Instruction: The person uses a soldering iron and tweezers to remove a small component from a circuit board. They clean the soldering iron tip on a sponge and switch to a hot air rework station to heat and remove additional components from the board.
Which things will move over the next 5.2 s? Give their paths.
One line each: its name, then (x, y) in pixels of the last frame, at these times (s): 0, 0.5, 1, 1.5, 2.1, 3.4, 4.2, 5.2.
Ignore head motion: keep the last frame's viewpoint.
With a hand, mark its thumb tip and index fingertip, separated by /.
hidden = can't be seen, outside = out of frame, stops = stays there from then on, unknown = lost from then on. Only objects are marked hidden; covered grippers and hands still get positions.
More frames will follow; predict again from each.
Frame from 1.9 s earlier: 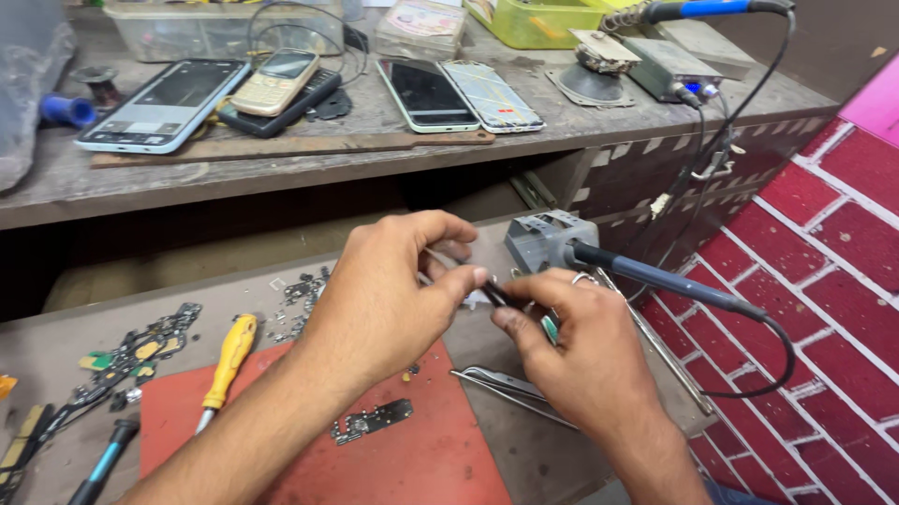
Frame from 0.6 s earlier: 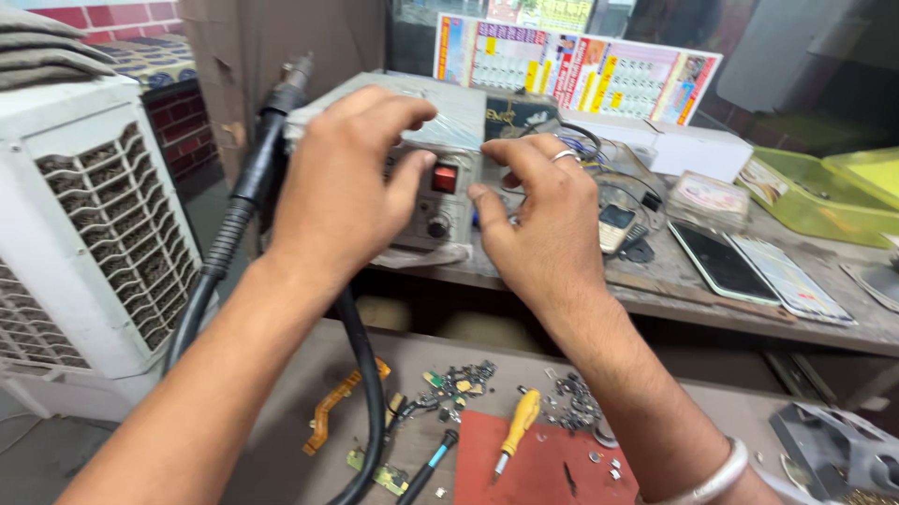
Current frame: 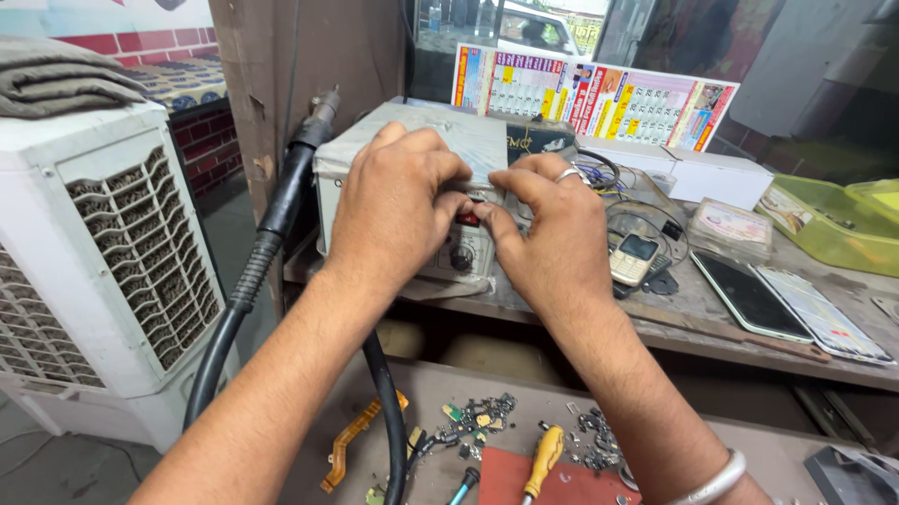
black hot air gun handpiece: (294, 175) (294, 175) (305, 170) (304, 113) (382, 259) (551, 417) (643, 438) (623, 453)
left hand: (462, 195)/(461, 175) (386, 177)/(363, 152) (298, 205)/(311, 231) (298, 158)/(312, 185) (316, 342)/(329, 305) (497, 446)/(501, 390) (628, 456)/(620, 413) (608, 477)/(603, 433)
right hand: (484, 207)/(495, 180) (483, 197)/(497, 166) (477, 207)/(490, 181) (488, 220)/(502, 189) (465, 343)/(462, 279) (594, 426)/(548, 442) outside outside

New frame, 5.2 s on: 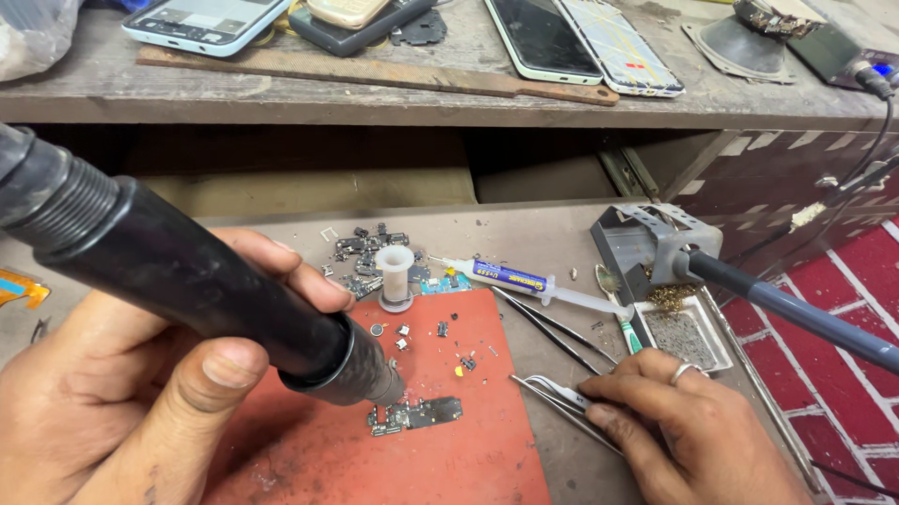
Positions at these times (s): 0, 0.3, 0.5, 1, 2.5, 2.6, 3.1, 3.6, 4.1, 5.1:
black hot air gun handpiece: (225, 292) (211, 290) (217, 292) (220, 297) (206, 296) (201, 295) (182, 283) (188, 288) (193, 290) (184, 288)
curved-tip silver tweezers: (573, 398) (583, 402) (614, 412) (612, 391) (520, 374) (535, 372) (562, 359) (560, 381) (553, 385) (550, 383)
straight silver tweezers: (565, 412) (564, 406) (581, 402) (602, 399) hidden hidden hidden (553, 365) stops
left hand: (246, 335)/(269, 256) (235, 339)/(260, 254) (244, 342)/(267, 259) (251, 345)/(273, 263) (237, 339)/(256, 260) (233, 334)/(251, 257) (212, 326)/(234, 251) (219, 334)/(244, 258) (227, 335)/(251, 259) (213, 335)/(241, 257)
right hand: (597, 417)/(587, 388) (584, 434)/(592, 392) (610, 425)/(626, 401) (621, 422)/(623, 381) (523, 390)/(522, 362) (535, 383)/(537, 356) (555, 369)/(564, 340) (557, 389)/(568, 363) (551, 393)/(561, 368) (551, 395)/(563, 370)

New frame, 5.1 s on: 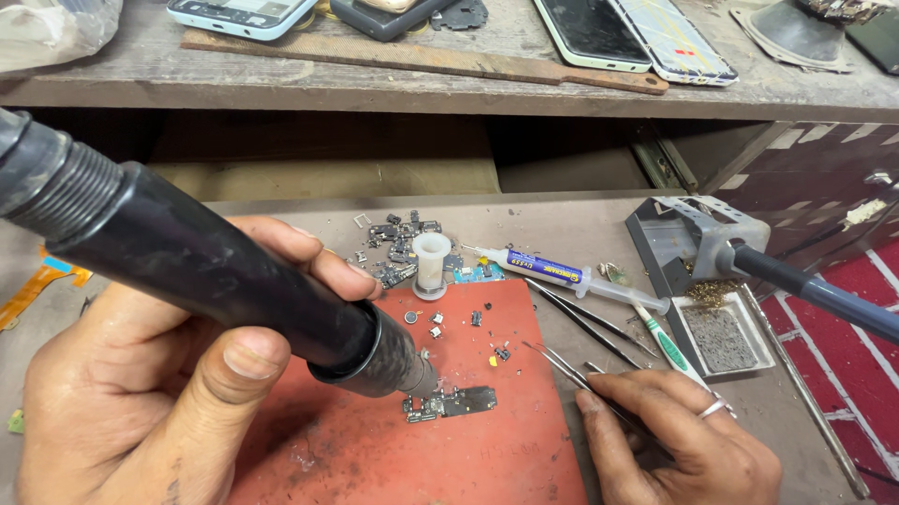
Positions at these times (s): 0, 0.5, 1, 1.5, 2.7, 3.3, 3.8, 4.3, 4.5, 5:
black hot air gun handpiece: (239, 276) (239, 282) (239, 284) (238, 283) (200, 274) (207, 276) (205, 280) stops
curved-tip silver tweezers: (587, 386) (587, 385) (587, 384) (587, 385) (497, 414) (490, 408) (485, 411) (486, 409) (488, 411) (494, 422)
left hand: (269, 326)/(291, 247) (274, 326)/(295, 248) (276, 331)/(293, 248) (272, 326)/(292, 248) (234, 327)/(263, 244) (243, 327)/(269, 244) (245, 328)/(270, 245) (243, 332)/(266, 249) (243, 332)/(265, 249) (234, 329)/(260, 248)
right hand: (590, 399)/(604, 373) (593, 400)/(605, 372) (594, 398)/(605, 372) (596, 399)/(606, 376) (525, 419)/(529, 404) (509, 410)/(515, 394) (506, 413)/(511, 396) (503, 414)/(511, 395) (505, 416)/(510, 396) (514, 426)/(515, 407)

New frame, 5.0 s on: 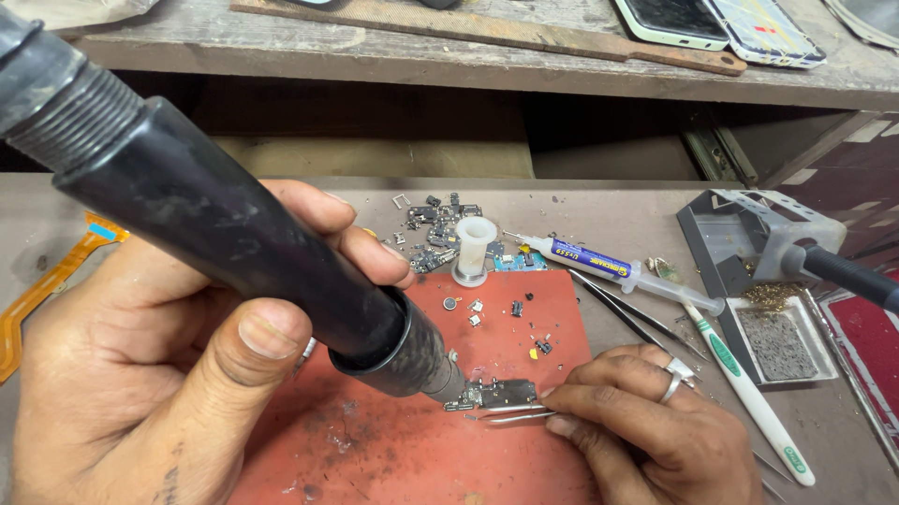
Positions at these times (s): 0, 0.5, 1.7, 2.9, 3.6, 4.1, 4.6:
curved-tip silver tweezers: (534, 414) (541, 418) (534, 424) (537, 413) (541, 430) (543, 420) (540, 418)
right hand: (555, 420)/(558, 401) (561, 427)/(569, 403) (552, 437)/(559, 415) (555, 428)/(567, 404) (560, 438)/(570, 419) (561, 433)/(572, 410) (556, 433)/(564, 412)

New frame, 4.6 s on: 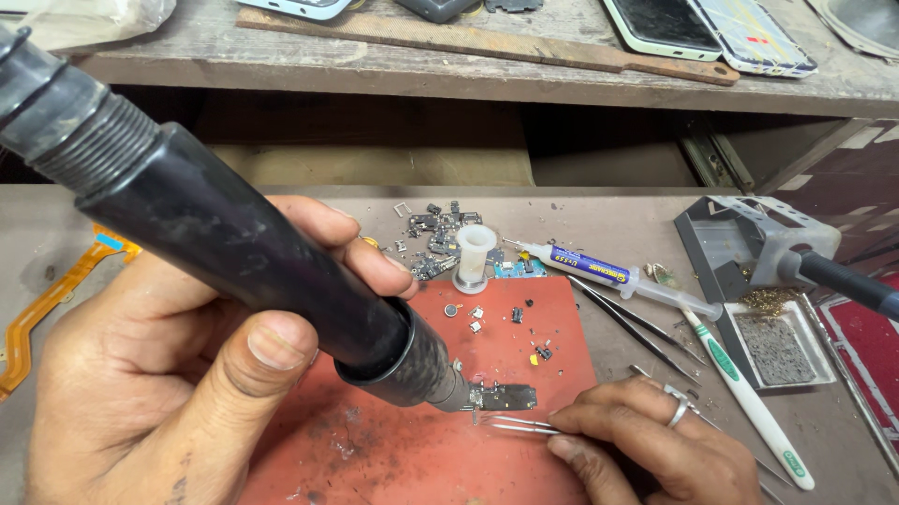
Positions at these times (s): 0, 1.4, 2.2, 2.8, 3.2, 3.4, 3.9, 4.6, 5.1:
black hot air gun handpiece: (268, 262) (270, 264) (269, 266) (269, 264) (238, 251) (224, 245) (224, 245) (238, 250) (236, 249)
left hand: (301, 317)/(321, 231) (300, 312)/(320, 226) (296, 313)/(317, 230) (302, 313)/(322, 230) (278, 300)/(298, 222) (264, 295)/(291, 218) (264, 292)/(290, 216) (276, 296)/(295, 222) (276, 300)/(292, 221)

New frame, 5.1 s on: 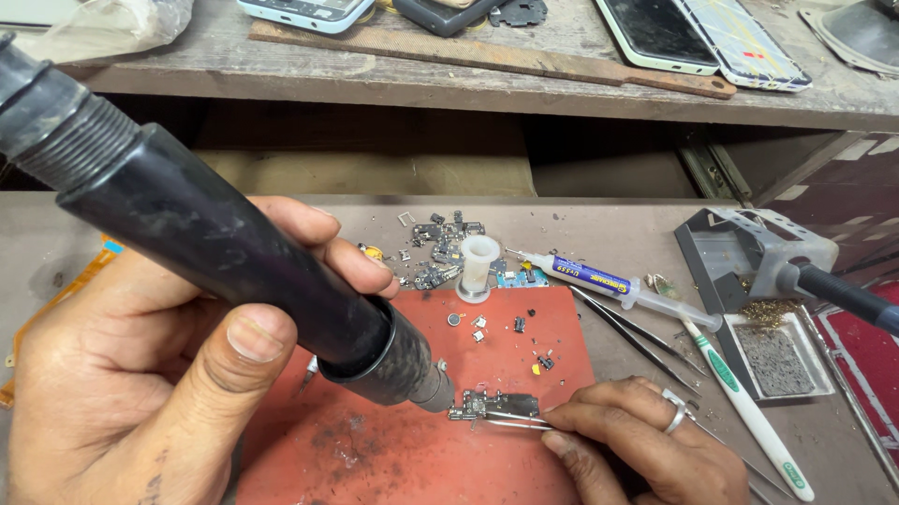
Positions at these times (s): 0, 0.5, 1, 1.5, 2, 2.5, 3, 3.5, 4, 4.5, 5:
black hot air gun handpiece: (246, 260) (244, 262) (249, 260) (261, 275) (45, 381) outside hidden hidden hidden hidden hidden
curved-tip silver tweezers: (534, 424) (538, 426) (545, 422) (576, 404) (540, 370) outside hidden hidden hidden hidden hidden
left hand: (285, 309)/(299, 232) (283, 310)/(297, 232) (288, 309)/(306, 231) (305, 320)/(318, 237) (160, 410)/outside outside unknown
right hand: (550, 434)/(558, 412) (552, 434)/(562, 414) (559, 433)/(572, 412) (581, 414)/(591, 386) (478, 411)/(489, 354) unknown

